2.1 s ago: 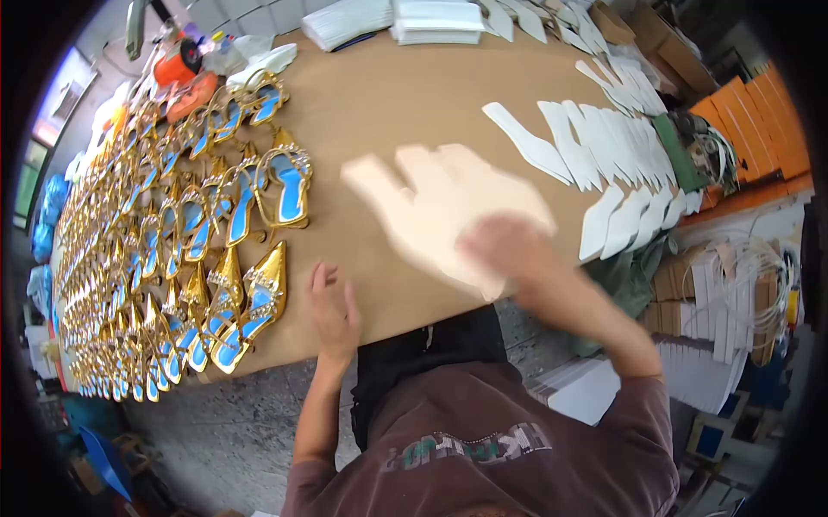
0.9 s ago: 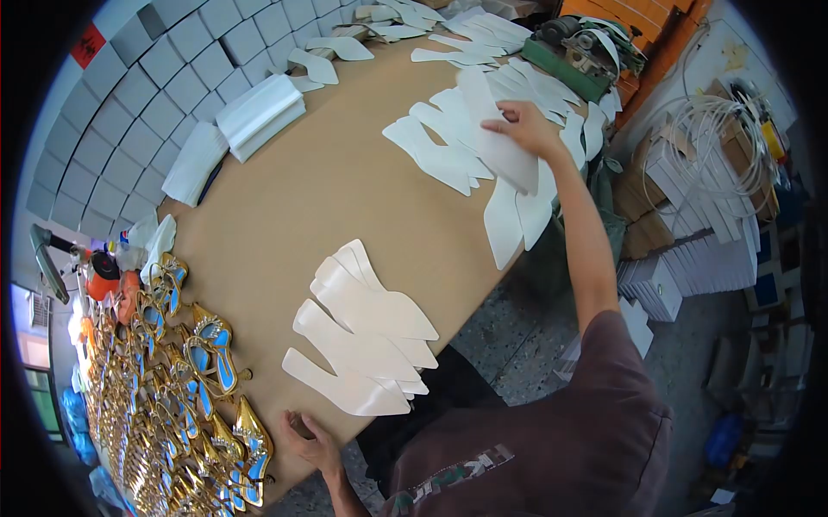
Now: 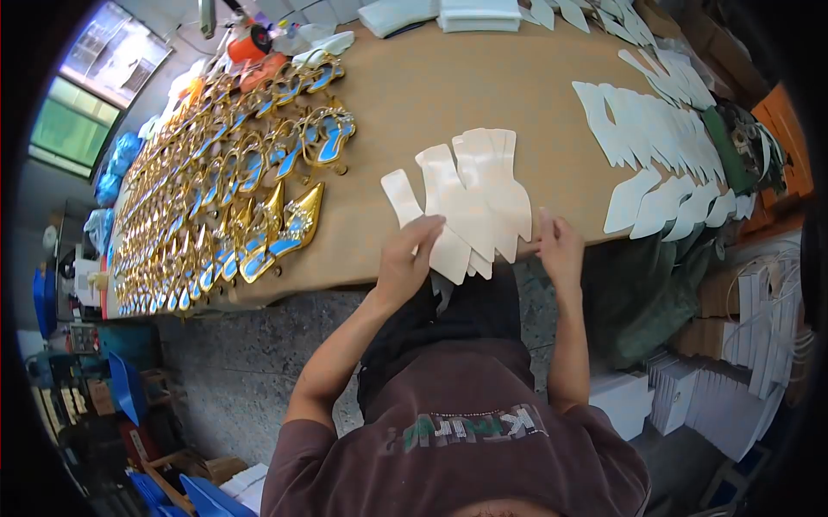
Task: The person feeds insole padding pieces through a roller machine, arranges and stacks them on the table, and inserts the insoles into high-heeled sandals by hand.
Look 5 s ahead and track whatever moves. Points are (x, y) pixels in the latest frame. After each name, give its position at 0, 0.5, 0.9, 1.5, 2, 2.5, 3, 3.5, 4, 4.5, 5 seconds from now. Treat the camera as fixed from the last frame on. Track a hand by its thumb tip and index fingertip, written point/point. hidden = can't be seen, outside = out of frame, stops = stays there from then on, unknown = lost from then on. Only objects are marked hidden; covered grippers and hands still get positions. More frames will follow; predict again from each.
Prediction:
cream insole: hidden hidden hidden hidden hidden hidden (426, 197) (477, 336) (389, 311) (372, 286) (467, 297)
gold high-heeled sandal: (287, 233) (287, 233) (287, 233) (287, 233) (287, 233) (287, 233) (287, 233) (287, 233) (287, 233) (287, 233) (284, 273)
left hand: (445, 253)/(451, 233) (333, 339)/(339, 338) (365, 332)/(371, 340) (330, 303)/(335, 301) (305, 308)/(318, 288) (262, 310)/(343, 255) (365, 333)/(369, 291) (429, 212)/(447, 192) (229, 298)/(224, 279) (233, 309)/(246, 298) (237, 289)/(233, 262)
right hand: (546, 220)/(545, 228) (560, 291)/(548, 299) (510, 306)/(497, 315) (479, 271)/(486, 246) (424, 291)/(429, 260) (344, 269)/(373, 217) (412, 201)/(418, 212) (456, 330)/(462, 318) (377, 341)/(386, 303) (380, 323)/(374, 287) (445, 326)/(462, 287)

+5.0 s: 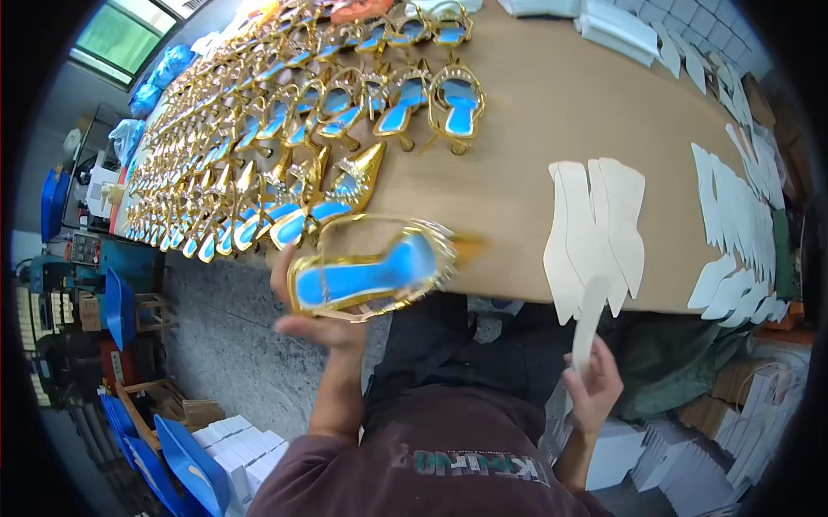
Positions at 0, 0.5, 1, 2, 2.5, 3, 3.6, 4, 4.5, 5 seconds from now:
cream insole: (582, 349) (564, 305) (551, 285) (488, 228) (479, 220) (476, 216) (476, 222) (466, 223) (454, 239) (453, 207)
gold high-heeled sandal: (378, 268) (497, 254) (493, 249) (487, 236) (483, 232) (482, 250) (487, 237) (474, 240) (474, 224) (471, 230)
left hand: (315, 286)/(308, 237) (479, 187)/(483, 162) (485, 194)/(507, 185) (442, 245)/(496, 179) (416, 247)/(497, 183) (483, 187)/(496, 201) (465, 187)/(479, 184) (461, 270)/(417, 226) (443, 192)/(433, 151) (432, 174)/(446, 161)
right hand: (552, 375)/(577, 336) (544, 356)/(571, 316) (533, 334)/(560, 297) (514, 292)/(515, 253) (499, 281)/(502, 239) (488, 305)/(490, 257) (476, 299)/(497, 246) (492, 311)/(492, 279) (464, 274)/(471, 238) (432, 265)/(464, 235)

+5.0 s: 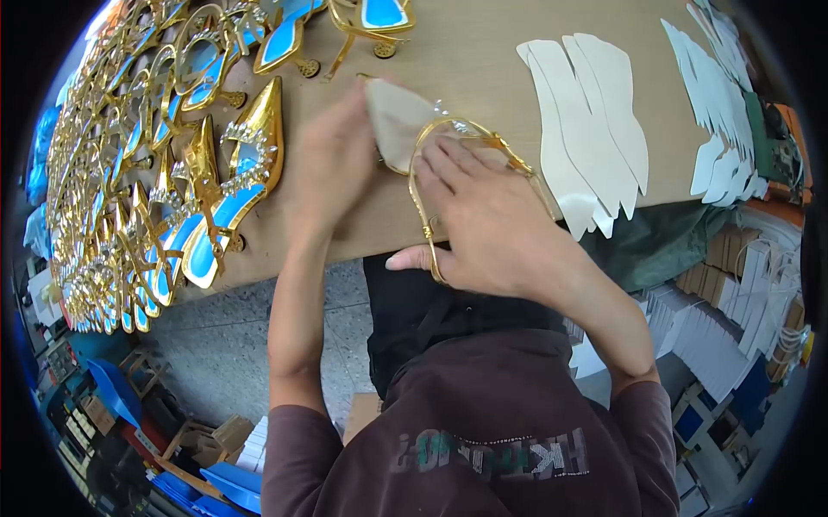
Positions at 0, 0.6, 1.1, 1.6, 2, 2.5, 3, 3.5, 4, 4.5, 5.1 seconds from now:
cream insole: (420, 142) (439, 163) (471, 206) (466, 224) (456, 205) (655, 16) (650, 10) stops
gold high-heeled sandal: (446, 162) (446, 147) (465, 155) (451, 182) (456, 190) (641, 2) stops
cream insole: hidden hidden hidden hidden hidden hidden (571, 133) (590, 138) (581, 131) (663, 311) (616, 290)
left hand: (362, 97)/(379, 70) (396, 142)/(436, 129) (409, 84)/(403, 51) (388, 87)/(390, 95) (392, 96)/(396, 99) (509, 140)/(500, 111) (555, 112)/(548, 85) (549, 111)/(542, 80) (540, 98)/(532, 73) (621, 242)/(621, 148) (492, 32)/(383, 1)
right hand: (409, 234)/(438, 171) (402, 240)/(427, 168) (381, 284)/(385, 176) (383, 236)/(405, 179) (460, 298)/(448, 233) (659, 31)/(656, 12) (555, 58)/(560, 53) (652, 212)/(653, 195) (551, 61)/(555, 49) (680, 325)/(715, 307) (618, 325)/(632, 301)

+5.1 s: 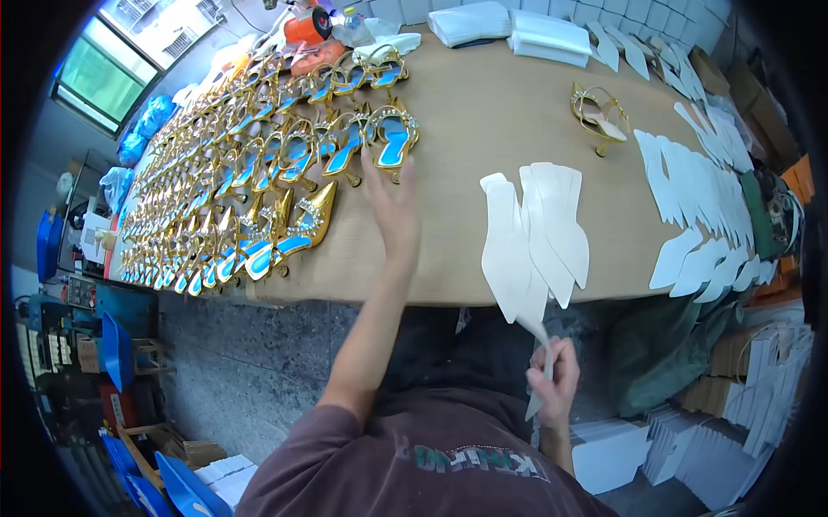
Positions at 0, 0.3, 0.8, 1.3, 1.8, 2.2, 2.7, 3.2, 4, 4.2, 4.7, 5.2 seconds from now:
cream insole: (541, 362) (564, 344) (486, 316) (425, 246) (418, 249) (413, 251) (408, 242) (411, 237) (420, 240) (422, 250) (411, 257) (432, 279)
gold high-heeled sandal: (391, 137) (394, 165) (416, 245) (403, 234) (398, 227) (407, 242) (406, 240) (414, 244) (421, 237) (422, 243) (407, 243) (427, 258)
left hand: (414, 171)/(374, 155) (384, 177)/(353, 166) (345, 187)/(399, 194) (334, 189)/(412, 193) (337, 189)/(416, 193) (393, 193)/(414, 206) (386, 201)/(407, 206) (370, 237)/(323, 212) (388, 238)/(410, 220) (389, 239)/(409, 222) (377, 183)/(379, 175) (408, 197)/(412, 199)
right hand: (522, 378)/(536, 358) (555, 374)/(566, 338) (490, 351)/(491, 309) (439, 275)/(430, 241) (434, 276)/(423, 237) (418, 293)/(415, 253) (408, 297)/(415, 260) (435, 285)/(434, 261) (390, 263)/(409, 244) (389, 261)/(407, 248) (367, 276)/(379, 237) (386, 275)/(407, 251)

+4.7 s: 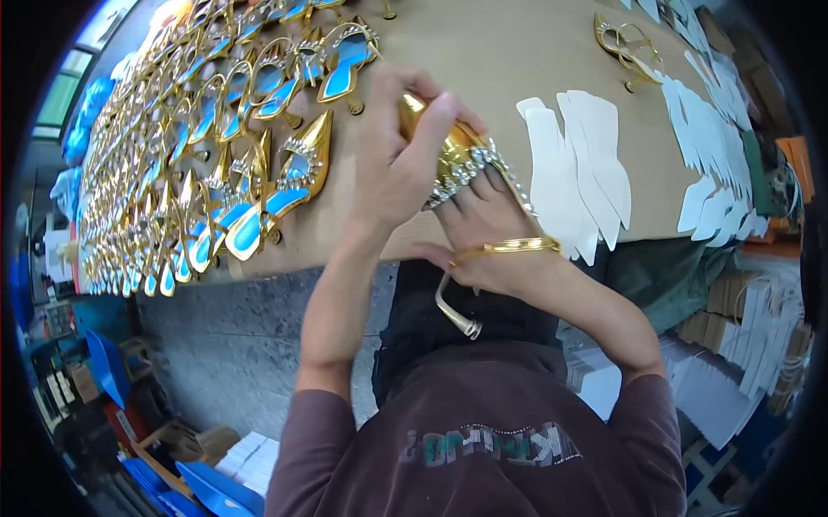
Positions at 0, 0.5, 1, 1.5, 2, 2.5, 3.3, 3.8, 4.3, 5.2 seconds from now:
cream insole: (485, 207) (478, 225) (486, 230) (585, 56) (610, 51) stops
gold high-heeled sandal: (476, 187) (465, 198) (475, 211) (577, 39) (603, 47) stops
cream insole: hidden hidden hidden hidden (589, 165) (691, 303) (549, 299) (593, 266) (487, 203) (449, 187)
gold high-heeled sandal: (285, 187) (285, 187) (285, 187) (285, 187) (285, 187) (285, 187) (285, 187) (386, 242) (458, 202) (465, 221)
left hand: (443, 104)/(439, 93) (437, 123)/(440, 126) (446, 132)/(450, 133) (496, 127)/(484, 96) (542, 167)/(546, 147) (589, 156)/(582, 127) (254, 280)/(228, 260) (281, 226)/(299, 192) (373, 110)/(448, 127) (432, 123)/(446, 155)
right hand: (416, 235)/(426, 181) (419, 224)/(439, 191) (488, 304)/(497, 253) (594, 105)/(584, 76) (590, 104)/(597, 90) (717, 320)/(737, 328) (546, 311)/(548, 288) (576, 316)/(588, 264) (518, 258)/(513, 217) (469, 224)/(469, 174)

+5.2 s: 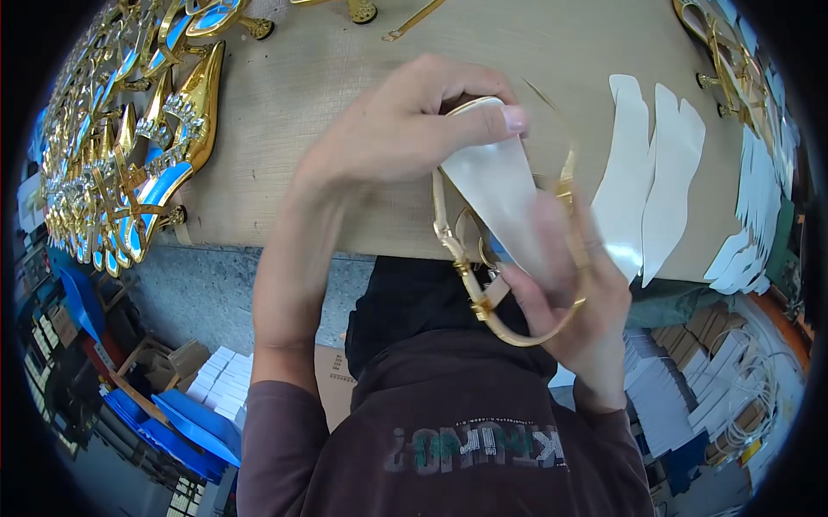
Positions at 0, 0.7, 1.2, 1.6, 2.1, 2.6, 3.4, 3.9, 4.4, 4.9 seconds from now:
cream insole: (507, 207) (504, 213) (524, 156) (524, 166) (555, 195) (555, 181) (544, 192) (576, 261) (569, 197) (638, 239)
gold high-heeled sandal: (498, 220) (506, 194) (523, 164) (517, 166) (530, 169) (524, 162) (510, 157) (560, 175) (561, 150) (596, 173)
left hand: (522, 95)/(510, 136) (502, 80)/(504, 117) (442, 212)/(398, 170) (485, 119)/(445, 32) (502, 138)/(544, 117) (421, 111)/(447, 54) (473, 163)/(536, 148) (612, 36)/(604, 50) (520, 36)/(529, 46) (615, 181)/(587, 101)
right hand: (518, 265)/(544, 191) (476, 295)/(514, 206) (524, 288)/(556, 243) (527, 265)/(540, 197) (629, 182)/(643, 142) (519, 243)/(541, 186) (463, 242)/(503, 169) (494, 248)/(534, 173) (526, 199)/(523, 148) (597, 324)/(625, 300)

